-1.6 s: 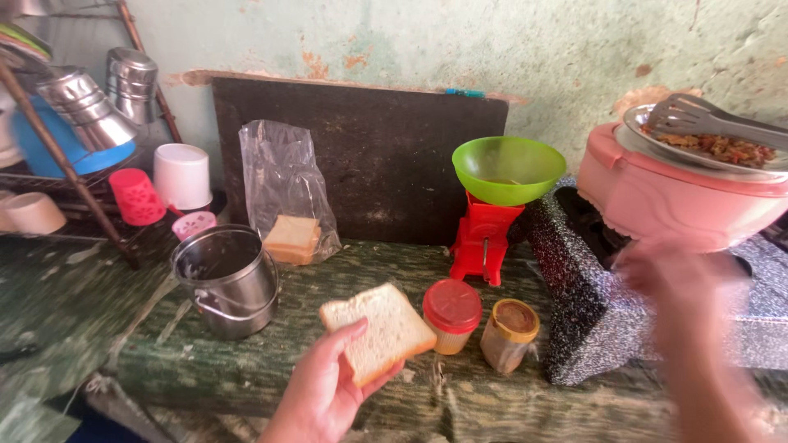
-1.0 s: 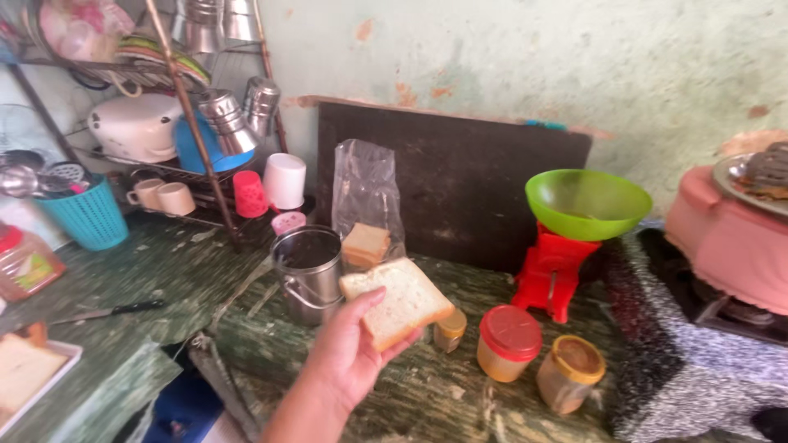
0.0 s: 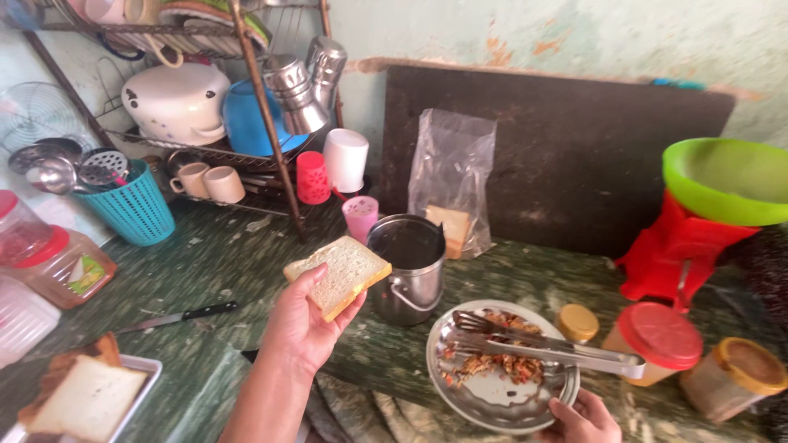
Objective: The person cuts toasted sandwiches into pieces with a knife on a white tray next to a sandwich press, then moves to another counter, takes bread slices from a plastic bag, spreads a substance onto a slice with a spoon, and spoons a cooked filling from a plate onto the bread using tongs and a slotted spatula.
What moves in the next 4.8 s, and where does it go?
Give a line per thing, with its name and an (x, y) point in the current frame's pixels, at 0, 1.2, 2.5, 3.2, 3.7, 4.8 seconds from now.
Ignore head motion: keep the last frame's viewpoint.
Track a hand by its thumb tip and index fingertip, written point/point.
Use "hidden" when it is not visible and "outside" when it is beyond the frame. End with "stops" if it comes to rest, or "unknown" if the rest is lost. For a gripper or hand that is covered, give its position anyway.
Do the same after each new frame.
white bread slice: (340, 274) (406, 311) (414, 314) (448, 305) (449, 302) (453, 297)
round steel plate: (502, 365) (447, 297) stops
slotted metal tongs: (548, 346) (450, 285) (486, 306) (470, 296) (468, 258) (484, 293)
portion of cooked filling: (499, 357) (467, 299) (460, 291) (445, 292) stops
left hand: (320, 269)/(329, 261) (391, 298)/(405, 300) (402, 299)/(415, 300) (401, 275)/(444, 276) (407, 275)/(443, 279) (413, 268)/(445, 270)
right hand: (553, 397)/(559, 386) (509, 326)/(515, 307) (537, 338)/(536, 348) (558, 336)/(561, 338) (583, 312)/(591, 285) (588, 364)/(563, 337)

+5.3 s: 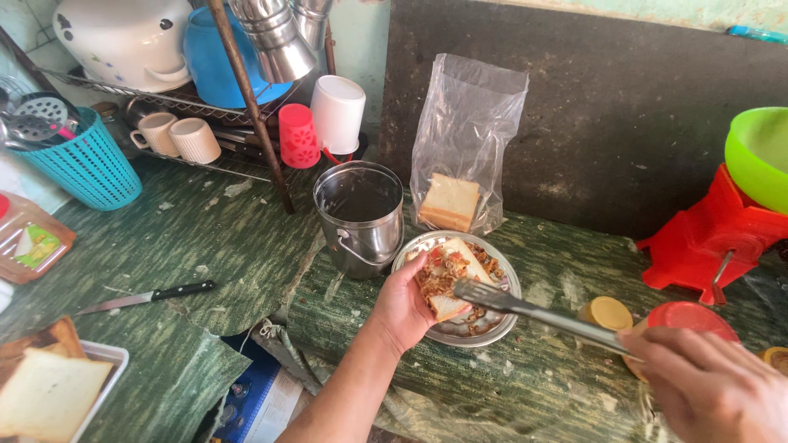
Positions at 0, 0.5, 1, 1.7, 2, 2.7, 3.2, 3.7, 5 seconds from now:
white bread slice: (451, 279) (458, 268) (463, 274) (468, 274) (468, 273) (465, 269) (462, 275) (460, 276) (468, 281)
slotted metal tongs: (560, 322) (552, 322) (547, 319) (542, 293) (536, 288) (570, 301) (564, 297) (555, 296) (544, 287)
portion of cooked filling: (442, 273) (449, 267) (453, 269) (463, 274) (459, 273) stops
left hand: (421, 253)/(445, 249) (423, 237)/(450, 238) (427, 242)/(457, 243) (408, 232)/(467, 240) (404, 228)/(465, 237) (404, 230)/(462, 234) (405, 234)/(461, 237) (411, 238)/(456, 239) (421, 234)/(466, 240)
right hand: (648, 365)/(629, 336) (629, 369)/(604, 334) (630, 368)/(610, 333) (624, 339)/(595, 302) (614, 321)/(600, 293) (623, 339)/(622, 308) (624, 339)/(621, 310) (616, 342)/(607, 317) (618, 331)/(595, 305)

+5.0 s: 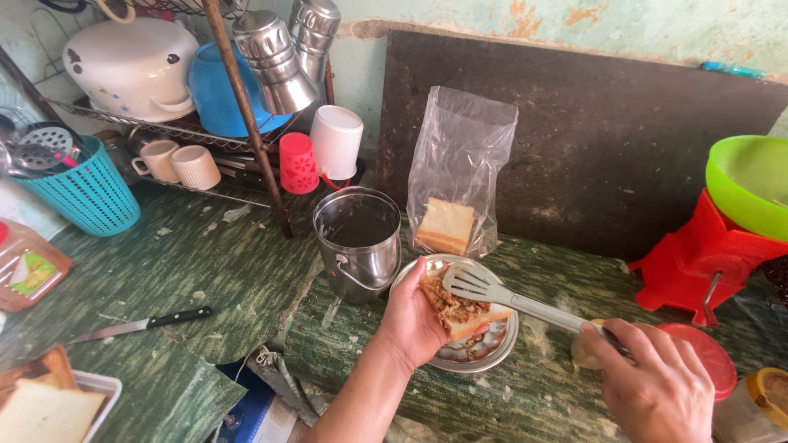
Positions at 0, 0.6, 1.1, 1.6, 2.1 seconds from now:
white bread slice: (465, 304) (468, 297) (459, 298) (452, 299) (400, 312)
slotted metal tongs: (539, 310) (523, 315) (530, 306) (556, 312) (558, 326)
portion of cooked filling: (456, 302) (462, 296) (451, 298) (446, 298) (395, 308)
left hand: (418, 258)/(462, 263) (418, 250)/(473, 259) (408, 252)/(455, 260) (402, 256)/(452, 261) (356, 275)/(400, 280)
right hand: (614, 354)/(590, 329) (595, 368)/(573, 336) (606, 355)/(589, 325) (623, 365)/(618, 330) (590, 364)/(590, 346)

